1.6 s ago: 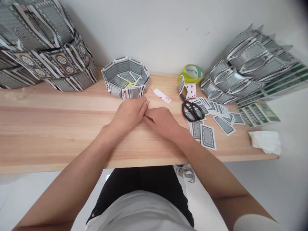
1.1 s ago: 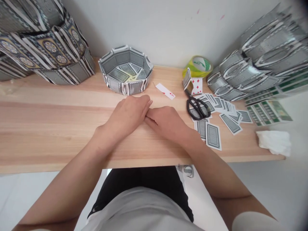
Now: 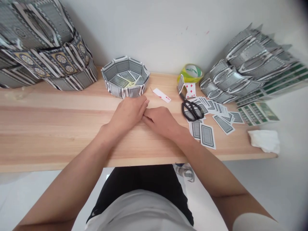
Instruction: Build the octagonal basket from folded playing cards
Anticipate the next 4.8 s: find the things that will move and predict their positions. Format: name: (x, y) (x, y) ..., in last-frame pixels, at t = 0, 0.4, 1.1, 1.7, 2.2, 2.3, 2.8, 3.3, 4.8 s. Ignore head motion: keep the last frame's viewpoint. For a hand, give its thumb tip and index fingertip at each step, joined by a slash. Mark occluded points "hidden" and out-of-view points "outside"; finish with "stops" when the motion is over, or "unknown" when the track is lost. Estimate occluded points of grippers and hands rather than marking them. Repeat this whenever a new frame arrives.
left hand: (147, 102)/(145, 110) (147, 101)/(146, 109) (146, 106)/(143, 114) (148, 107)/(143, 115) (146, 100)/(146, 107) (145, 97)/(146, 105) (141, 92)/(146, 100) (141, 92)/(145, 100) (146, 100)/(146, 108)
right hand: (142, 115)/(144, 119) (142, 115)/(144, 121) (141, 119)/(145, 123) (141, 121)/(144, 124) (142, 116)/(143, 120) (142, 116)/(143, 121) (141, 115)/(146, 121) (142, 114)/(145, 121) (140, 117)/(143, 122)

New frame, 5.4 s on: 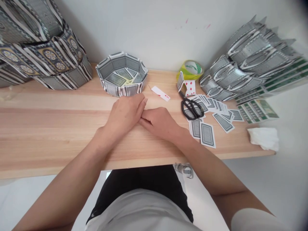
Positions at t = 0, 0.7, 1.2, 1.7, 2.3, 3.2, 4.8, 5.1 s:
left hand: (145, 101)/(143, 109) (145, 106)/(140, 115) (143, 108)/(140, 116) (143, 108)/(140, 114) (141, 109)/(139, 116) (140, 110)/(139, 117) (137, 127)/(143, 128) (141, 121)/(142, 124)
right hand: (138, 118)/(142, 123) (137, 122)/(142, 126) (137, 124)/(141, 127) stops

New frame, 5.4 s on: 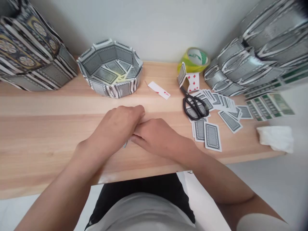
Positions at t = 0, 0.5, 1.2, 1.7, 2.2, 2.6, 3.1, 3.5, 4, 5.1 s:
small octagonal playing-card basket: (110, 68) (110, 68) (110, 68) (110, 68) (110, 68) (110, 68) (110, 68) (110, 66) (128, 86) (131, 97)
folded playing card: (127, 142) (121, 140) (139, 106) (142, 108) (141, 106) (138, 100) (137, 100) (148, 88) (174, 67) (156, 77)
left hand: (138, 119)/(136, 126) (127, 127)/(127, 122) (145, 100)/(136, 106) (144, 99)/(137, 103) (145, 99)/(139, 100) (137, 95)/(138, 88) (135, 94)/(140, 87) (120, 84)/(122, 83) (141, 110)/(137, 112) (145, 123)/(135, 128)
right hand: (128, 135)/(132, 136) (130, 126)/(135, 132) (143, 101)/(140, 102) (142, 97)/(142, 104) (142, 95)/(147, 106) (143, 93)/(146, 105) (143, 93)/(146, 105) (155, 83)/(154, 98) (186, 62)/(179, 78) (162, 71)/(164, 82)

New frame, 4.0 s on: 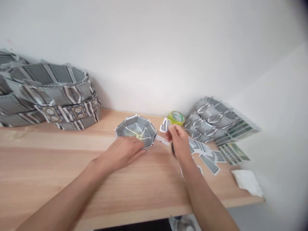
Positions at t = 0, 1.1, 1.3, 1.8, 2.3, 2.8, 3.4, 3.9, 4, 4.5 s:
small octagonal playing-card basket: (136, 132) (137, 140) stops
folded playing card: (165, 126) (154, 129) (154, 129) (152, 128) (153, 129) (151, 128) (150, 125) stops
left hand: (144, 150)/(141, 152) (146, 161)/(139, 164) stops
right hand: (170, 125)/(167, 132) (158, 126)/(159, 132) (157, 125)/(158, 130) (155, 124)/(157, 129) (157, 125)/(157, 130) (153, 124)/(153, 127) (149, 122)/(151, 124) (148, 122)/(150, 124) (148, 123)/(150, 125) (149, 122)/(148, 127)

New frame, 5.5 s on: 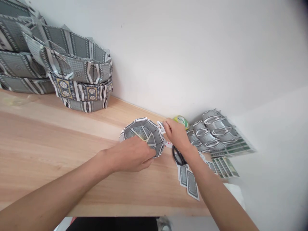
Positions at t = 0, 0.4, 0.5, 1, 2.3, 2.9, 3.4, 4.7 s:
small octagonal playing-card basket: (143, 137) (143, 138) (143, 138) (143, 138) (143, 148) (145, 152) stops
left hand: (151, 158)/(144, 160) (151, 159)/(144, 161) (151, 159)/(144, 161) (151, 159)/(144, 162) (153, 127)/(152, 128) (150, 127)/(152, 131) (151, 129)/(153, 132) (146, 130)/(157, 134)
right hand: (165, 123)/(165, 129) (163, 123)/(164, 128) (163, 123)/(164, 128) (162, 125)/(162, 129) (158, 131)/(159, 129) (160, 134)/(161, 133) stops

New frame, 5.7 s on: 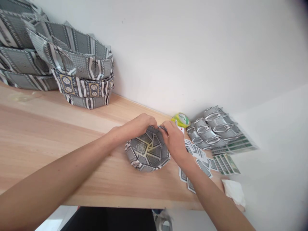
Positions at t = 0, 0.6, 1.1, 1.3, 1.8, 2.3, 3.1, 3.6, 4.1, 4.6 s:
left hand: (146, 126)/(157, 131) (147, 126)/(156, 131) (149, 125)/(156, 131) (148, 125)/(154, 129) (151, 125)/(156, 129) stops

